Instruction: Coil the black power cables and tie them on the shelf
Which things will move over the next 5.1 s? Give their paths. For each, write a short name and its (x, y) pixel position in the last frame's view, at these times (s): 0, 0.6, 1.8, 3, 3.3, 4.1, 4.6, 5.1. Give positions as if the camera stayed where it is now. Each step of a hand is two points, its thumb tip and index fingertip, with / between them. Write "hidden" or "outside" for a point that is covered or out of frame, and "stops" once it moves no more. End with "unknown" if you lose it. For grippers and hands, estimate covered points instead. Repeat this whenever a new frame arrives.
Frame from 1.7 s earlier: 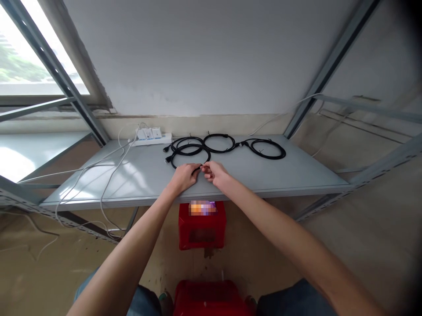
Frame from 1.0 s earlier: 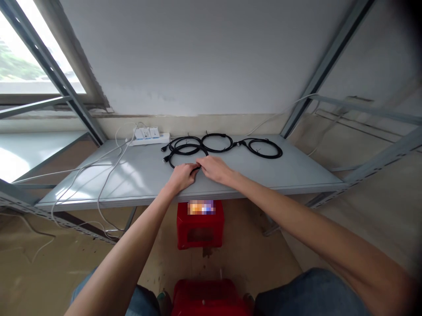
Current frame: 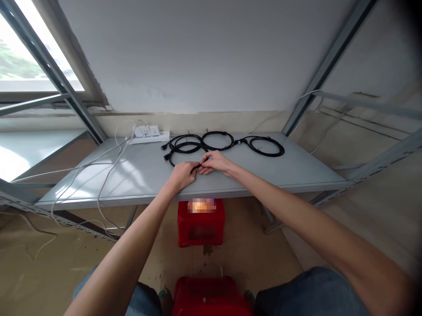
coiled black power cable: (189, 155) (190, 156) (189, 156) (189, 155) (188, 156) (189, 158) (194, 158) (162, 162)
left hand: (196, 169)/(201, 168) (196, 169)/(200, 168) (196, 169)/(200, 169) (196, 169)/(201, 169) (197, 169)/(199, 167) (200, 171)/(198, 170) (196, 169)/(193, 174) (158, 175)/(164, 164)
right hand: (201, 166)/(202, 163) (208, 165)/(202, 167) (205, 167)/(203, 167) (201, 165)/(200, 171) (210, 162)/(211, 168) (211, 165)/(203, 162) (218, 161)/(211, 153) (215, 163)/(211, 147)

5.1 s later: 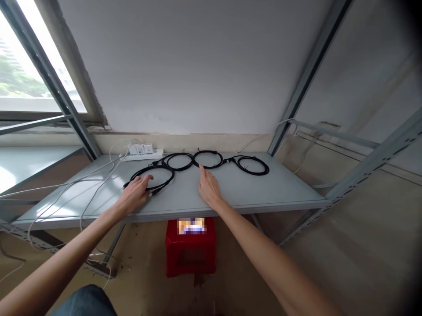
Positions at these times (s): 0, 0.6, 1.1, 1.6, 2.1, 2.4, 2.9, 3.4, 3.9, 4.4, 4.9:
left hand: (147, 192)/(154, 181) (189, 187)/(195, 174) (194, 189)/(205, 175) (191, 191)/(202, 180) stops
right hand: (203, 181)/(200, 166) (202, 181)/(200, 167) (196, 183)/(192, 178) (194, 185)/(190, 182) (194, 186)/(191, 184) (194, 185)/(191, 182) (195, 185)/(191, 182) (196, 185)/(192, 185) (194, 184)/(191, 182) (195, 186)/(192, 187) (195, 186)/(193, 188)

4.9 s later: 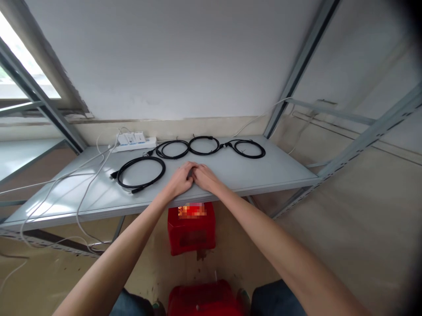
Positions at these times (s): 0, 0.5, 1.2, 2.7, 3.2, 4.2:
coiled black power cable: (141, 173) (141, 173) (141, 173) (140, 180) (147, 176) (172, 175)
left hand: (188, 180)/(200, 167) (189, 178)/(200, 167) (188, 177)/(197, 166) (163, 181)/(157, 185) (174, 175)/(166, 184) (156, 190)/(155, 191)
right hand: (193, 174)/(191, 176) (192, 174)/(187, 171) (192, 174)/(188, 173) (196, 172)/(189, 168) (197, 172)/(189, 167) (194, 168)/(186, 161)

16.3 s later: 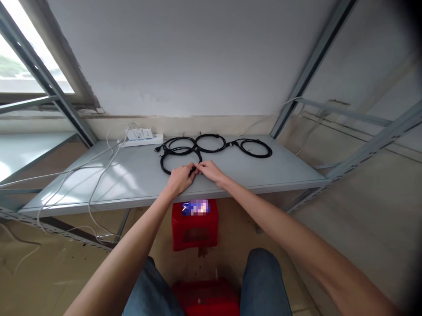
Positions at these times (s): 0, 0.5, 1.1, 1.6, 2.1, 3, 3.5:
thin black twist tie: (196, 168) (195, 167) (198, 166) (197, 168) (196, 167) (194, 167) (227, 165)
right hand: (195, 164)/(196, 173) (197, 168)/(199, 172) (198, 164)/(200, 172) (197, 171)/(198, 172) (198, 166)/(196, 169) (195, 164)/(197, 165) (232, 164)/(234, 168)

